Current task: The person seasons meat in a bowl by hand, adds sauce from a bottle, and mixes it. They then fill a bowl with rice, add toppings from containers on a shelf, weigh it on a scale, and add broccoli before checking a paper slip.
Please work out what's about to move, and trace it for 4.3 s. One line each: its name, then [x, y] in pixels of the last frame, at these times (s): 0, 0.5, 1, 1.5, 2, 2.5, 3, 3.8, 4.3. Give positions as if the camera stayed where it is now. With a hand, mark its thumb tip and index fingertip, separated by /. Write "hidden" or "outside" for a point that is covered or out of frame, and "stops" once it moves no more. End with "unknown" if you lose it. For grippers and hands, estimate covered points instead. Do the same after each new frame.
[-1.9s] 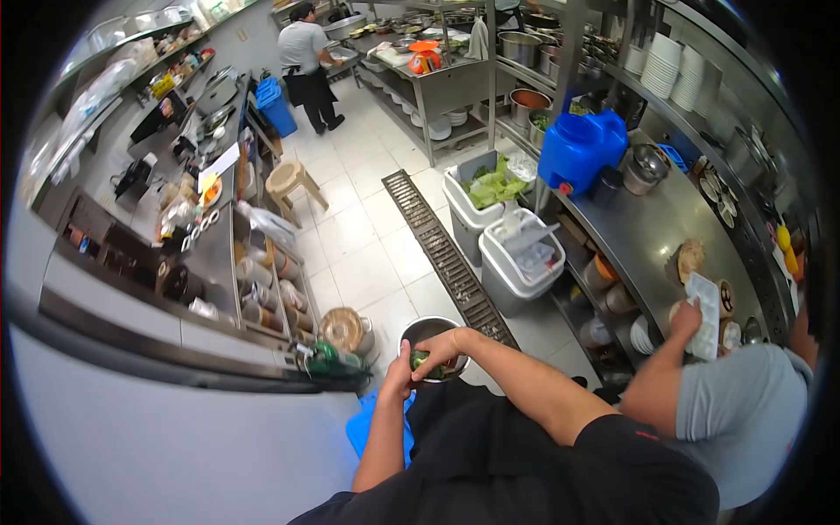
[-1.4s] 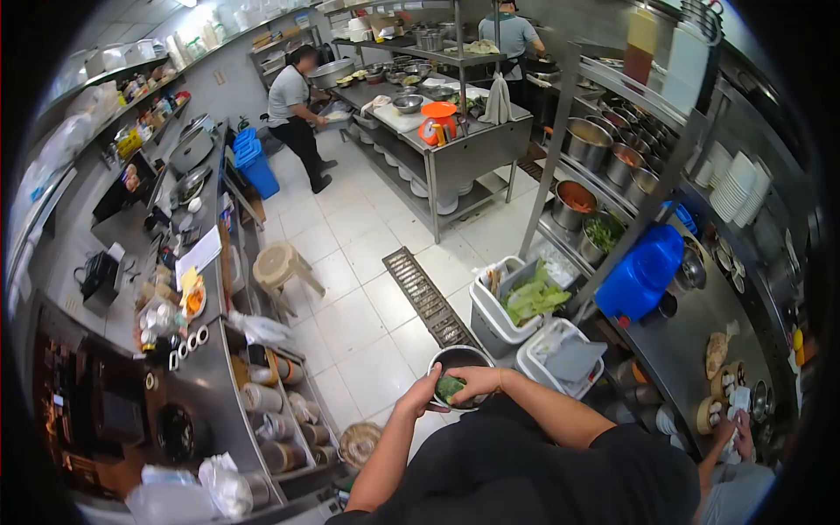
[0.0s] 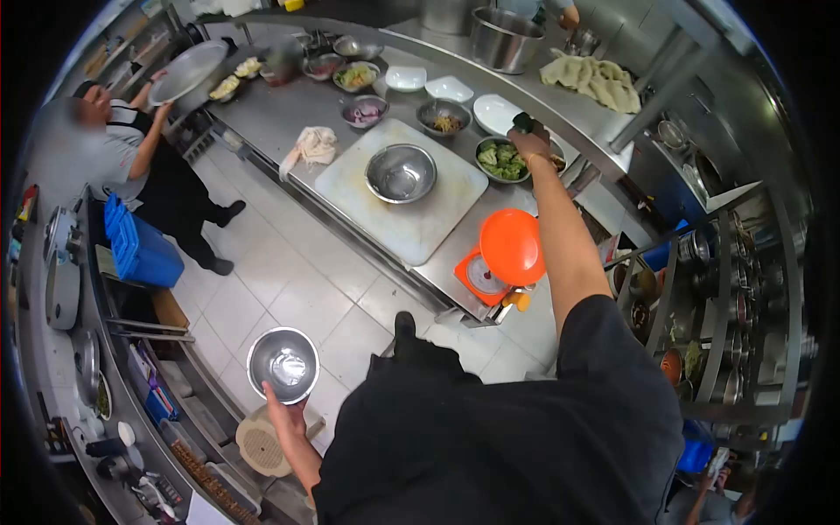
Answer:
steel mixing bowl: [282, 365] [309, 266] [322, 229] [324, 194] [368, 155] [436, 166] [438, 166] [420, 175] [417, 176]
handful of green vegetable pieces: [524, 123] [503, 145] [519, 154] [516, 154] hidden hidden hidden [498, 131] [498, 131]
left hand: [264, 383]/[276, 374] [280, 266]/[297, 275] [295, 221]/[310, 236] [294, 189]/[310, 200] [335, 148]/[350, 158] [408, 143]/[412, 143] outside outside outside
right hand: [507, 132]/[525, 123] [490, 144]/[510, 141] [515, 140]/[518, 150] [522, 143]/[531, 147] [479, 146]/[482, 146] [468, 160]/[468, 172] [462, 159]/[460, 161] [444, 169]/[443, 169] [441, 171]/[441, 171]

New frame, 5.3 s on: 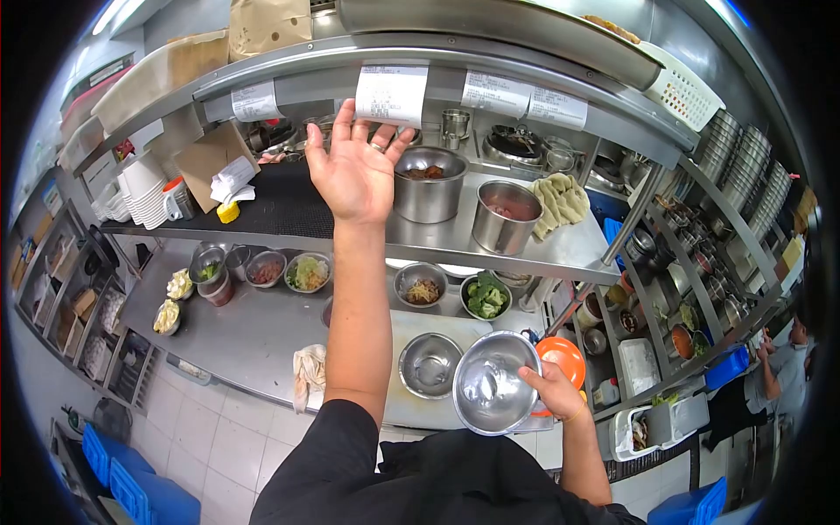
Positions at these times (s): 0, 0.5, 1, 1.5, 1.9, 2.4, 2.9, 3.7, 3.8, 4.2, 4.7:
steel mixing bowl: [496, 382] [496, 381] [494, 381] [494, 381] [501, 382] [494, 385] [495, 385] [601, 437] [618, 440] [662, 457] [681, 470]
left hand: [308, 127]/[357, 102] [308, 127]/[357, 102] [316, 128]/[361, 100] [366, 124]/[439, 103] [383, 126]/[456, 103] [378, 136]/[451, 111] [382, 136]/[455, 113] [489, 147]/[509, 133] [521, 172]/[532, 151] [703, 415]/[695, 399] [681, 456]/[665, 459]
right hand: [521, 369]/[513, 374] [521, 368]/[513, 374] [521, 369]/[514, 377] [521, 367]/[514, 374] [527, 369]/[519, 373] [520, 373]/[511, 372] [523, 373]/[515, 380] [621, 427]/[611, 427] [637, 433]/[627, 432] [676, 456]/[668, 453] [703, 471]/[693, 475]

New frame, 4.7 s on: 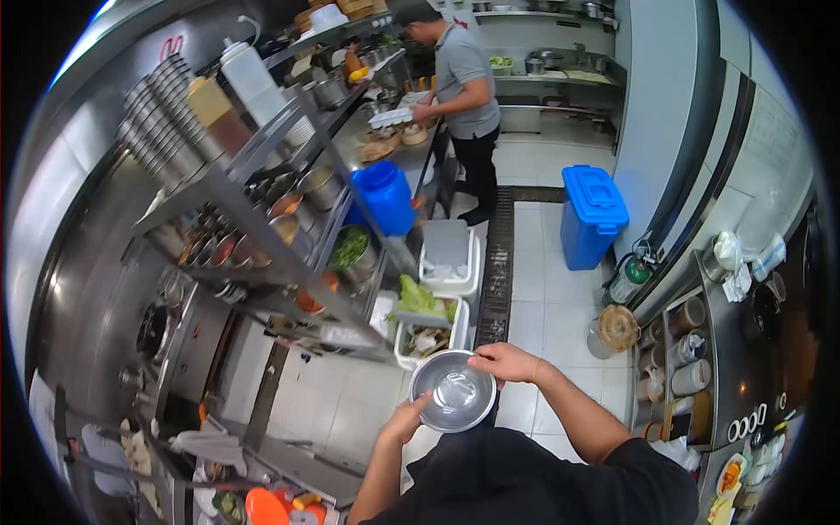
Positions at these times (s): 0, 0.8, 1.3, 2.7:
steel mixing bowl: [453, 391] [530, 203] [481, 201] hidden
left hand: [428, 389]/[433, 393] [519, 194]/[517, 188] [475, 195]/[467, 196] [465, 120]/[456, 123]
right hand: [473, 360]/[476, 367] [604, 340]/[605, 341] [597, 135]/[598, 137] [569, 127]/[570, 129]

